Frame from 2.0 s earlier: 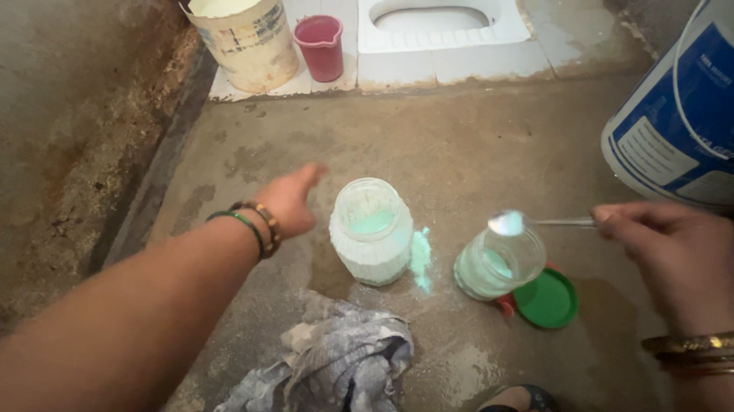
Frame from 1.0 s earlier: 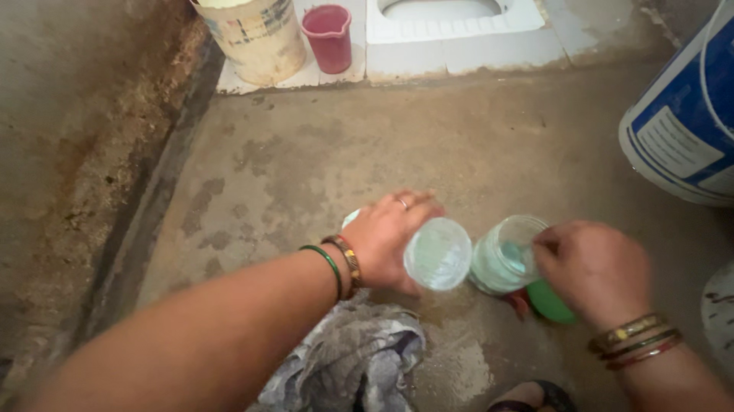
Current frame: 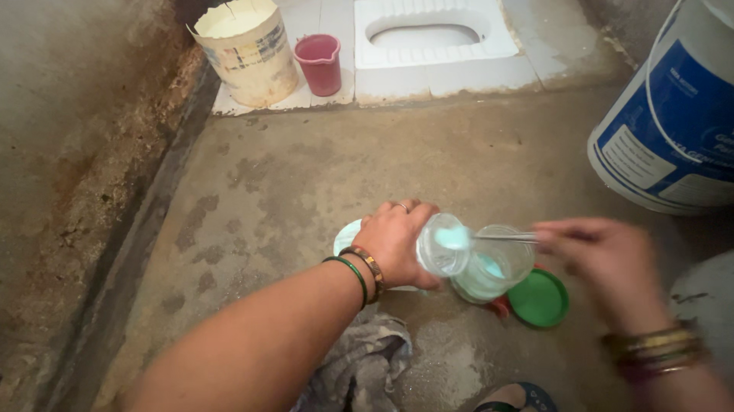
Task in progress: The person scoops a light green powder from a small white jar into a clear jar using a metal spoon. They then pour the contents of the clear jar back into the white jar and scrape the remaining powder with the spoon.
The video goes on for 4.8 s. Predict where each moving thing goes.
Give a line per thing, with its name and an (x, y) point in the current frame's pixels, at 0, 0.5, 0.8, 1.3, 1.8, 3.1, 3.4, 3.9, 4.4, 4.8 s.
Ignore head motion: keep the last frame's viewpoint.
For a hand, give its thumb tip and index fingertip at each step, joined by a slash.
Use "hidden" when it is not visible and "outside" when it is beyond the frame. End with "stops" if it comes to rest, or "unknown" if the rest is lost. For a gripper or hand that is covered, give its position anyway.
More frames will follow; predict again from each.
metal spoon: (493, 237) (537, 257) (505, 275) (540, 259) (481, 228) (538, 259) (514, 236) (557, 233) (507, 269) (542, 263)
left hand: (434, 287)/(436, 214) (436, 285)/(429, 208) (436, 288)/(430, 208) (435, 289)/(433, 213) (437, 282)/(431, 207) (431, 277)/(418, 198) (433, 285)/(426, 206) (431, 280)/(423, 201) (431, 279)/(418, 198) (429, 279)/(415, 198)
right hand: (546, 242)/(543, 234) (566, 243)/(573, 238) (511, 269)/(514, 265) (596, 252)/(594, 251) (535, 233)/(537, 226) (601, 254)/(594, 252) (572, 229)/(567, 231) (593, 213)/(595, 213) (519, 265)/(521, 265) (593, 254)/(593, 260)

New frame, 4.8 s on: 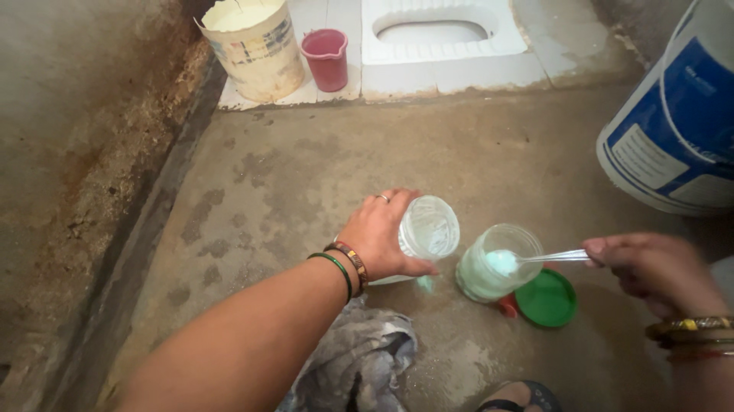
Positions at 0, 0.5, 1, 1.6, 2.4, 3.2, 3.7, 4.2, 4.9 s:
metal spoon: (544, 259) (471, 227) (522, 256) (531, 257) (469, 233) (515, 248) (516, 261) (550, 248) (505, 223)
left hand: (431, 273)/(417, 191) (434, 275)/(420, 192) (431, 268)/(414, 188) (431, 269)/(413, 190) (431, 273)/(413, 192) (432, 271)/(411, 190) (430, 270)/(410, 189) (430, 275)/(414, 193) (434, 282)/(430, 203)
right hand: (596, 250)/(596, 256) (526, 233)/(528, 223) (547, 253)/(551, 248) (572, 251)/(569, 246) (516, 231)/(516, 228) (532, 243)/(540, 240) (533, 255)/(537, 255) (617, 242)/(611, 244) (557, 226)/(565, 220)

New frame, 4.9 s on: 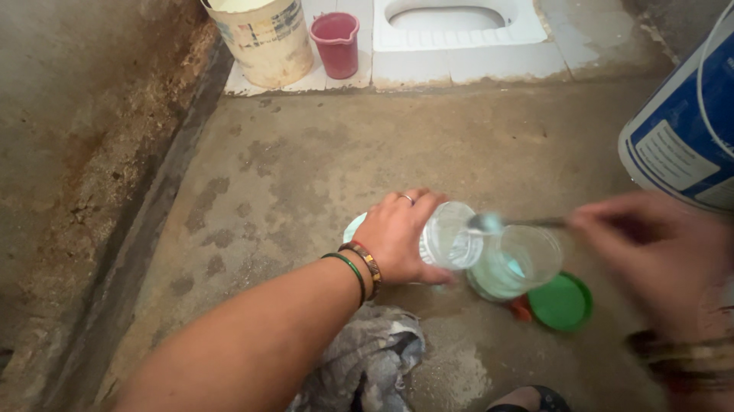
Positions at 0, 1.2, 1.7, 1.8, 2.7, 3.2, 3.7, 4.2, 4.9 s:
metal spoon: (523, 222) (567, 253) (496, 229) (465, 248) (521, 274) (556, 257) (556, 230) (562, 219) (552, 257)
left hand: (447, 281)/(445, 198) (445, 282)/(439, 198) (444, 281)/(439, 199) (446, 280)/(442, 198) (446, 278)/(438, 194) stops
right hand: (579, 227)/(588, 221) (636, 246)/(633, 253) (553, 231)/(552, 225) (499, 254)/(501, 242) (527, 274)/(530, 269) (602, 244)/(599, 235) (622, 220)/(613, 220) (616, 204)/(617, 202) (598, 243)/(596, 238)

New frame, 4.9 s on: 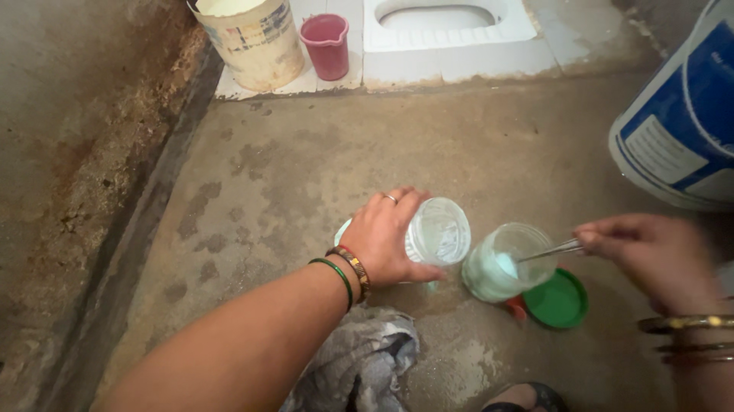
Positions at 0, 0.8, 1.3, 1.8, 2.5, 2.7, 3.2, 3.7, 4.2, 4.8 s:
metal spoon: (542, 253) (453, 242) (534, 243) (535, 261) (557, 234) (476, 220) (547, 251) (533, 256) (555, 255) (463, 230)
left hand: (438, 277)/(425, 193) (435, 273)/(421, 190) (432, 265)/(411, 184) (432, 265)/(411, 183) (434, 272)/(417, 188) (435, 273)/(420, 189) (432, 269)/(414, 185) (431, 267)/(409, 184) (431, 273)/(414, 189) (431, 275)/(418, 192)
right hand: (587, 239)/(585, 234) (488, 250)/(493, 240) (561, 242)/(573, 240) (561, 254)/(563, 250) (614, 216)/(609, 223) (535, 220)/(536, 217) (580, 232)/(587, 227) (562, 244)/(567, 240) (619, 241)/(616, 245) (504, 244)/(514, 237)

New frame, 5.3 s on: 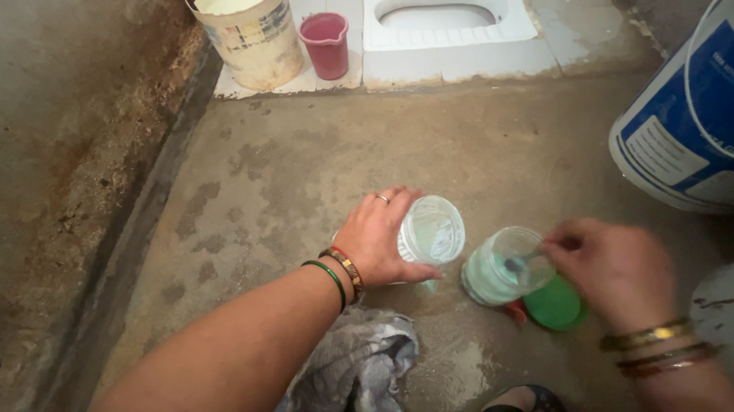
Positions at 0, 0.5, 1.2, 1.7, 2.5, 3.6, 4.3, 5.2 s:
large white plastic jar: (405, 238) (403, 235) (407, 237) (402, 235) (405, 236) (404, 235) (393, 235) (358, 235)
small clear jar: (507, 267) (507, 267) (507, 267) (507, 267) (507, 267) (507, 267) (507, 267) (513, 310)
metal spoon: (531, 255) (533, 257) (546, 237) (511, 213) (513, 270) (455, 239) (518, 255) hidden
left hand: (434, 275)/(417, 190) (433, 273)/(414, 189) (433, 279)/(426, 197) (433, 271)/(417, 189) (435, 275)/(420, 189) (431, 276)/(420, 190) (422, 272)/(408, 190) (357, 251)/(341, 190)
right hand: (549, 255)/(554, 253) (566, 247)/(571, 243) (611, 225)/(602, 232) (565, 221)/(573, 215) (522, 260)/(522, 254) (498, 250)/(490, 232) (557, 264)/(563, 259) (532, 331)/(530, 319)

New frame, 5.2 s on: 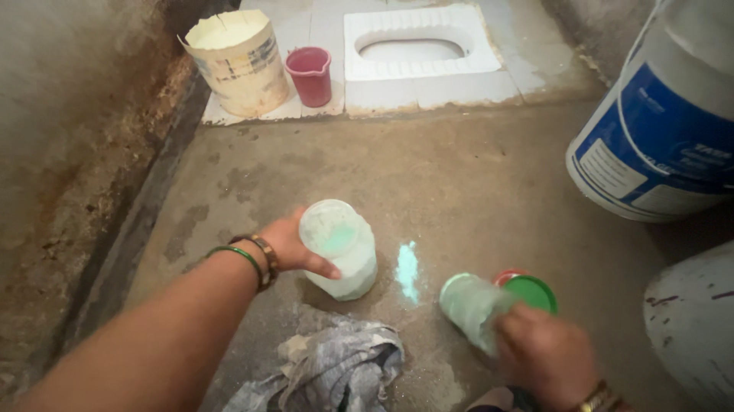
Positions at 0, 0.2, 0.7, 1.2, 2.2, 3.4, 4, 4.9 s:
small clear jar: (479, 312) (482, 318) (491, 294) (512, 244) (275, 186) (282, 229) (255, 249) (248, 216)
metal spoon: hidden hidden (491, 290) (453, 268) (317, 186) hidden (305, 238) (356, 204)
left hand: (338, 267)/(322, 209) (339, 261)/(313, 203) (440, 332)/(465, 254) (460, 302)/(496, 204) (304, 226)/(307, 137) (298, 272)/(300, 190) (265, 286)/(270, 203) (256, 267)/(239, 192)
right hand: (505, 337)/(503, 325) (491, 334)/(490, 324) (494, 300)/(493, 287) (514, 264)/(517, 250) (335, 198)/(330, 194) (336, 245)/(338, 234) (316, 254)/(339, 257) (405, 206)/(413, 221)

